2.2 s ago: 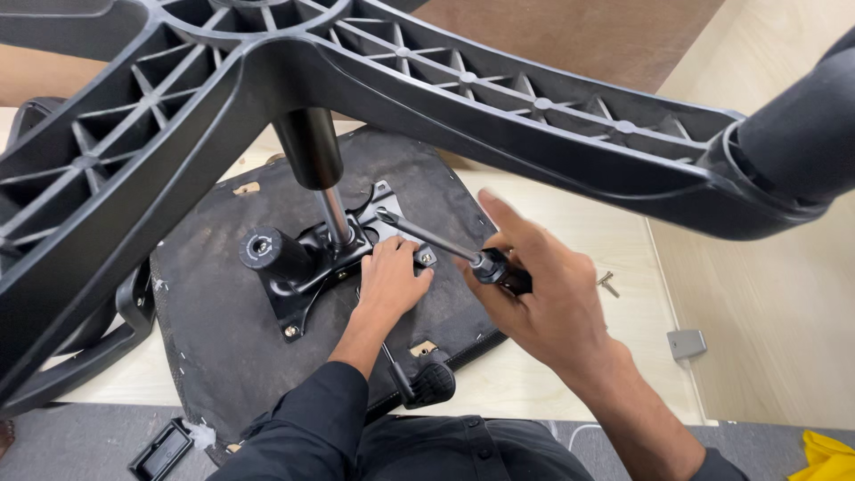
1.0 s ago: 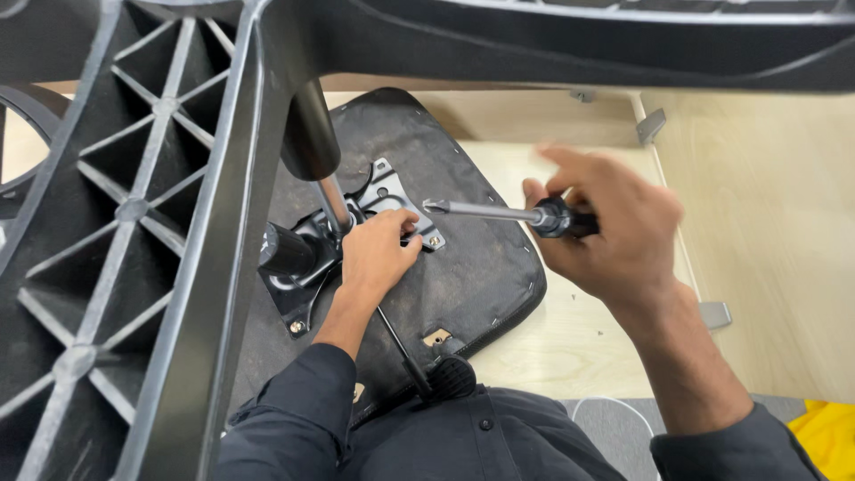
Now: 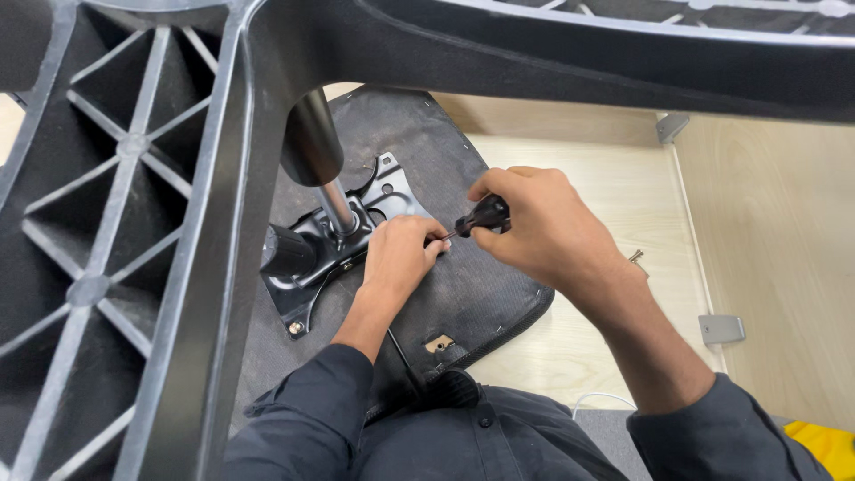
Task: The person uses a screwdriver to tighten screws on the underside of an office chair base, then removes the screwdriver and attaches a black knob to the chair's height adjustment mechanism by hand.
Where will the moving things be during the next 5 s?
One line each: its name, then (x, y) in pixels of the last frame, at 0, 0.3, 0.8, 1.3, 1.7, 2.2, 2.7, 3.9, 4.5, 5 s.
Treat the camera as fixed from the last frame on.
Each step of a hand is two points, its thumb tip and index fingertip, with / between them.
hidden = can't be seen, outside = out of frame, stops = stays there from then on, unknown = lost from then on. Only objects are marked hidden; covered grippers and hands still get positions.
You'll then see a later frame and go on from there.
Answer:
black-handled screwdriver: (476, 220) (459, 206) (462, 206) (459, 198) (462, 202) (483, 220) (473, 219) (458, 192) (453, 208) (452, 211)
left hand: (446, 243)/(443, 238) (445, 242)/(441, 236) (449, 242)/(441, 232) (448, 241)/(442, 230) (450, 241)/(444, 229) (438, 257)/(428, 224) (448, 250)/(441, 238) stops
right hand: (480, 227)/(479, 200) (461, 222)/(457, 177) (453, 222)/(458, 188) (442, 221)/(454, 178) (447, 214)/(467, 170) (484, 227)/(499, 189) (473, 226)/(482, 185) (455, 180)/(454, 142) (443, 202)/(472, 167) (459, 207)/(476, 187)

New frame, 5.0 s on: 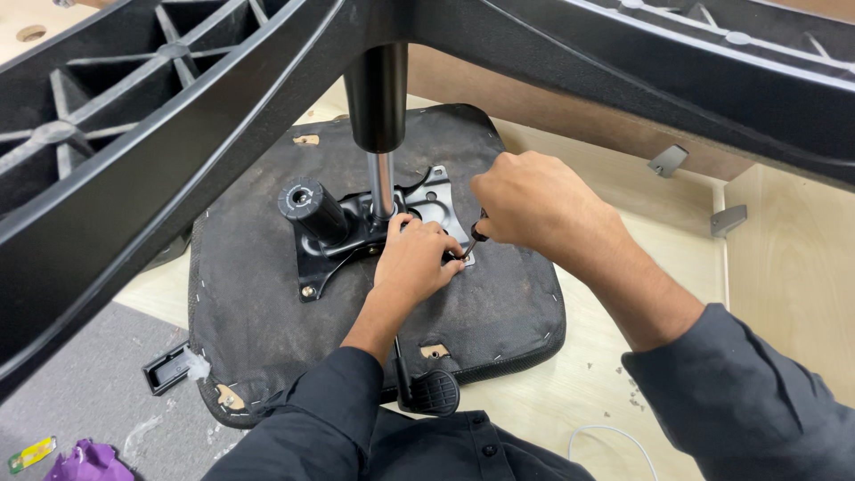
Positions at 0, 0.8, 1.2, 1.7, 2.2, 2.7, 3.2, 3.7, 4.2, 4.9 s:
black-handled screwdriver: (480, 230) (507, 246) (585, 291) (691, 313) (663, 307) (641, 291) (523, 301) (446, 316) (437, 323) (509, 344)
long metal screw: (657, 330) (657, 330) (657, 330) (658, 342) (639, 330) (618, 317) (502, 334) (464, 340) (429, 346) (428, 351)
left hand: (462, 267)/(457, 259) (470, 267)/(465, 247) (536, 275)/(522, 248) (589, 319)/(584, 296) (608, 336)/(604, 314) (545, 312)/(543, 281) (442, 316)/(454, 298) (405, 316)/(405, 299) (426, 363)/(424, 339) (432, 361)/(426, 350)
right hand: (487, 227)/(508, 214) (522, 257)/(539, 245) (597, 330)/(612, 330) (678, 337)/(680, 345) (659, 331)/(662, 329) (634, 315)/(633, 313) (512, 327)/(511, 322) (437, 346)/(438, 339) (434, 353)/(435, 348) (531, 353)/(534, 320)

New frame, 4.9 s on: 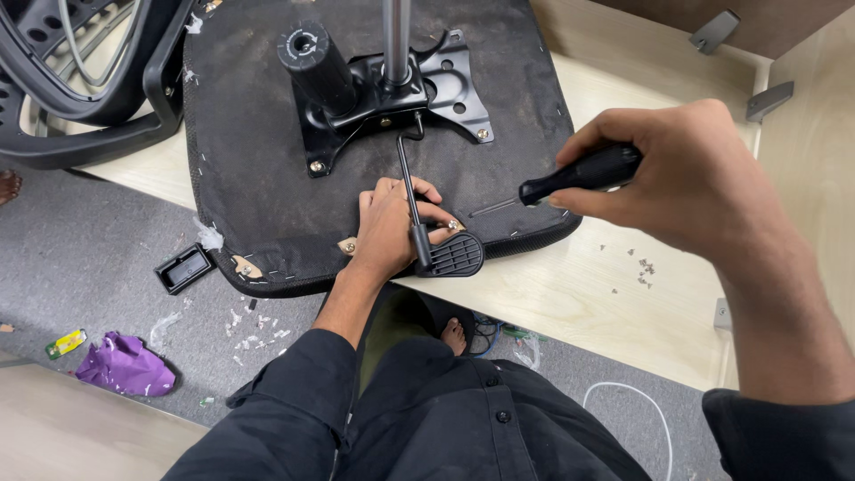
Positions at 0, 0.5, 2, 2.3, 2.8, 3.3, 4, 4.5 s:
black-handled screwdriver: (545, 188) (510, 193) (474, 164) (469, 166) (468, 167) (477, 170) (480, 172) (475, 166)
right hand: (568, 196)/(573, 160) (524, 202)/(527, 162) (477, 164)/(489, 122) (481, 167)/(463, 121) (477, 163)/(467, 111) (491, 161)/(478, 120) (491, 162)/(497, 123) (485, 159)/(481, 120)

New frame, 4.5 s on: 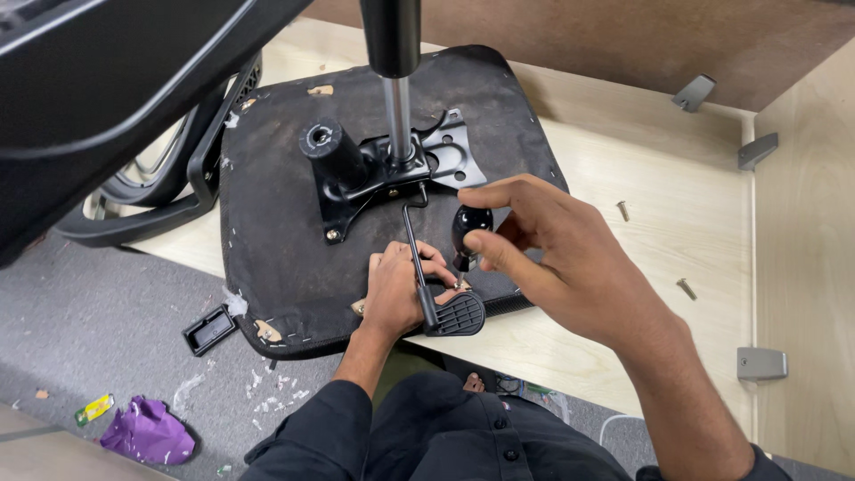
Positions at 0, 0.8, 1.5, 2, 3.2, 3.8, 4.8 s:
left hand: (462, 294)/(450, 286) (464, 294)/(452, 286) (404, 277)/(409, 248) (486, 266)/(471, 242) (488, 265)/(474, 241) stops
right hand: (476, 237)/(472, 203) (484, 249)/(473, 206) (487, 242)/(478, 192) (482, 249)/(489, 194) (476, 248)/(477, 209) (493, 252)/(487, 207) (483, 253)/(486, 203)

